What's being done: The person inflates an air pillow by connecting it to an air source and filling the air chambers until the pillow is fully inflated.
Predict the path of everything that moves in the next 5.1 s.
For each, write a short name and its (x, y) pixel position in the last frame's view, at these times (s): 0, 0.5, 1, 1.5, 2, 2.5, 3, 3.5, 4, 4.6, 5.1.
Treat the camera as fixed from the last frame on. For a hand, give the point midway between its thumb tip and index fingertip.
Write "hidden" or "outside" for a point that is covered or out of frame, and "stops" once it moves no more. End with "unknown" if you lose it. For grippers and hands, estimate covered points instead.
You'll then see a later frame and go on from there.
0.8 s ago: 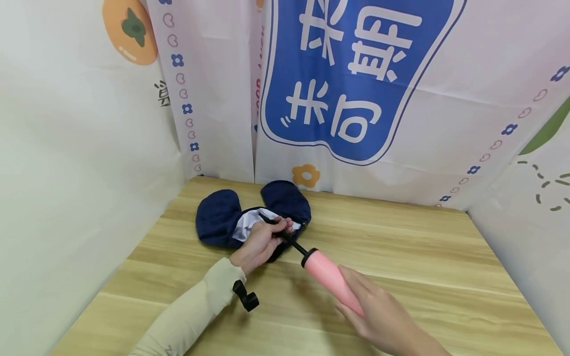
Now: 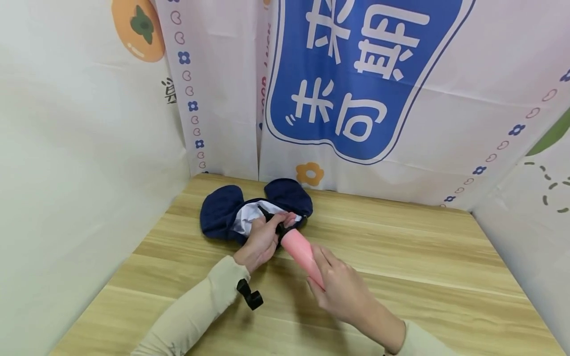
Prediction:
navy U-shaped inflatable neck pillow: (256, 210) (254, 212) (257, 214) (249, 211) (250, 214) (250, 213) (256, 215) (258, 214) (263, 215) (261, 212) (266, 216)
pink hand air pump: (302, 253) (337, 277) (304, 259) (322, 273) (304, 262) (314, 271) (318, 271) (322, 271) (327, 274) (335, 273) (325, 266)
left hand: (279, 212) (276, 211) (279, 220) (267, 213) (275, 225) (274, 222) (286, 229) (287, 224) (295, 229) (288, 218) (300, 228)
right hand: (303, 261) (341, 287) (302, 265) (322, 280) (304, 270) (316, 280) (319, 280) (324, 281) (329, 284) (340, 286) (326, 272)

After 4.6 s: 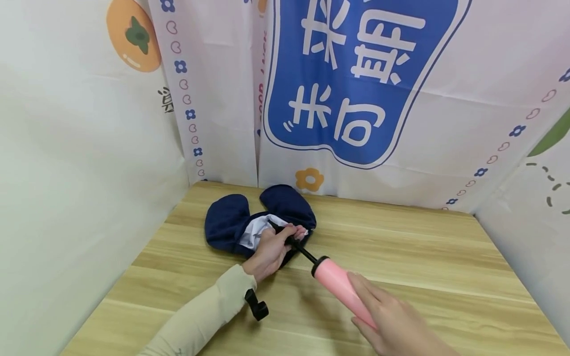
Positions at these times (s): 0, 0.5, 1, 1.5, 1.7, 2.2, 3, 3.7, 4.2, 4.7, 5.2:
pink hand air pump: (336, 281) (325, 274) (332, 277) (322, 275) (309, 268) (334, 284) (332, 275) (310, 263) (332, 282) (316, 273) (330, 280)
left hand: (288, 225) (300, 235) (289, 225) (293, 233) (288, 233) (275, 222) (283, 220) (283, 221) (290, 237) (282, 229) (287, 236)
right hand: (341, 295) (327, 280) (338, 292) (324, 282) (310, 279) (342, 302) (340, 291) (312, 275) (339, 293) (317, 286) (336, 295)

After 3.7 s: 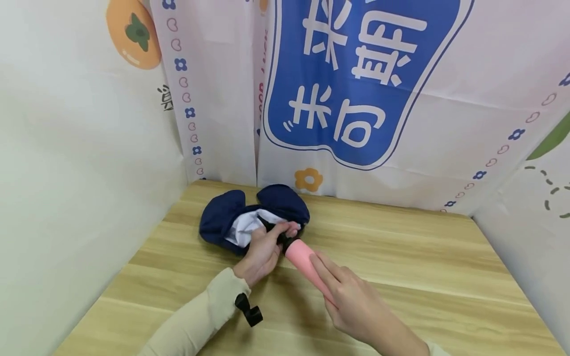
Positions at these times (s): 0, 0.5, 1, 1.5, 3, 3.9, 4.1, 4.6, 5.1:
pink hand air pump: (308, 264) (330, 283) (314, 274) (328, 281) (323, 281) (315, 275) (328, 283) (325, 282) (332, 285)
left hand: (282, 222) (289, 237) (280, 229) (286, 237) (288, 240) (291, 240) (289, 238) (293, 245) (290, 241)
right hand: (311, 275) (337, 294) (315, 287) (334, 296) (326, 292) (315, 282) (331, 294) (328, 291) (335, 298)

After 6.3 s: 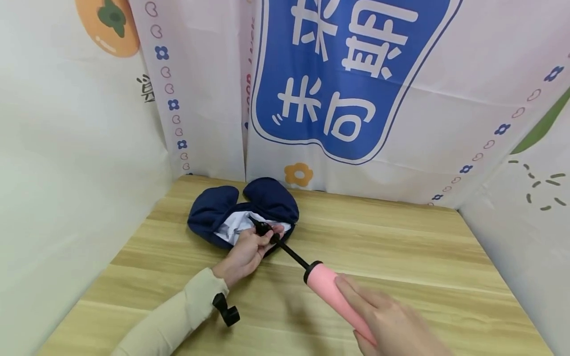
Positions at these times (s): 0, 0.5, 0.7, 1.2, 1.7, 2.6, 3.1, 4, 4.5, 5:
pink hand air pump: (329, 288) (298, 266) (307, 274) (316, 274) (311, 273) (304, 275) (319, 288) (323, 285) (314, 282) (327, 289)
left hand: (269, 230) (276, 234) (270, 232) (274, 235) (272, 235) (274, 238) (273, 244) stops
right hand: (335, 302) (301, 275) (308, 283) (321, 287) (311, 282) (304, 282) (322, 299) (327, 297) (314, 289) (331, 297)

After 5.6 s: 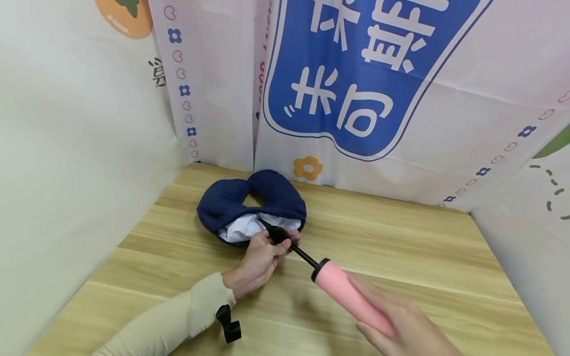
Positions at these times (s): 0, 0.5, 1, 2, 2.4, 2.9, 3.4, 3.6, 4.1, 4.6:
pink hand air pump: (339, 287) (325, 283) (333, 284) (337, 288) (336, 288) (320, 279) (330, 285) (313, 279) (333, 284) (319, 278)
left hand: (283, 236) (282, 244) (280, 233) (282, 236) (281, 238) (275, 234) (278, 237) (275, 242) (271, 228) (278, 240)
right hand: (343, 298) (324, 287) (334, 292) (342, 304) (338, 299) (318, 291) (335, 299) (311, 289) (339, 308) (316, 288)

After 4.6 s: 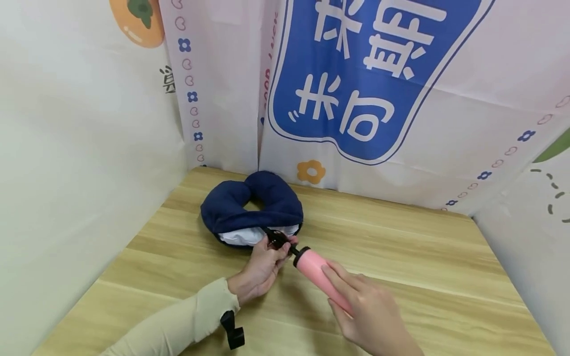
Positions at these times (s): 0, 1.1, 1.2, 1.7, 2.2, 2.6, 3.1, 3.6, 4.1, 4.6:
pink hand air pump: (322, 277) (314, 279) (313, 279) (342, 288) (314, 277) (345, 291) (314, 282) (342, 292) (309, 277) (344, 292)
right hand: (320, 287) (312, 287) (312, 289) (344, 306) (315, 286) (350, 313) (311, 290) (348, 314) (306, 284) (349, 311)

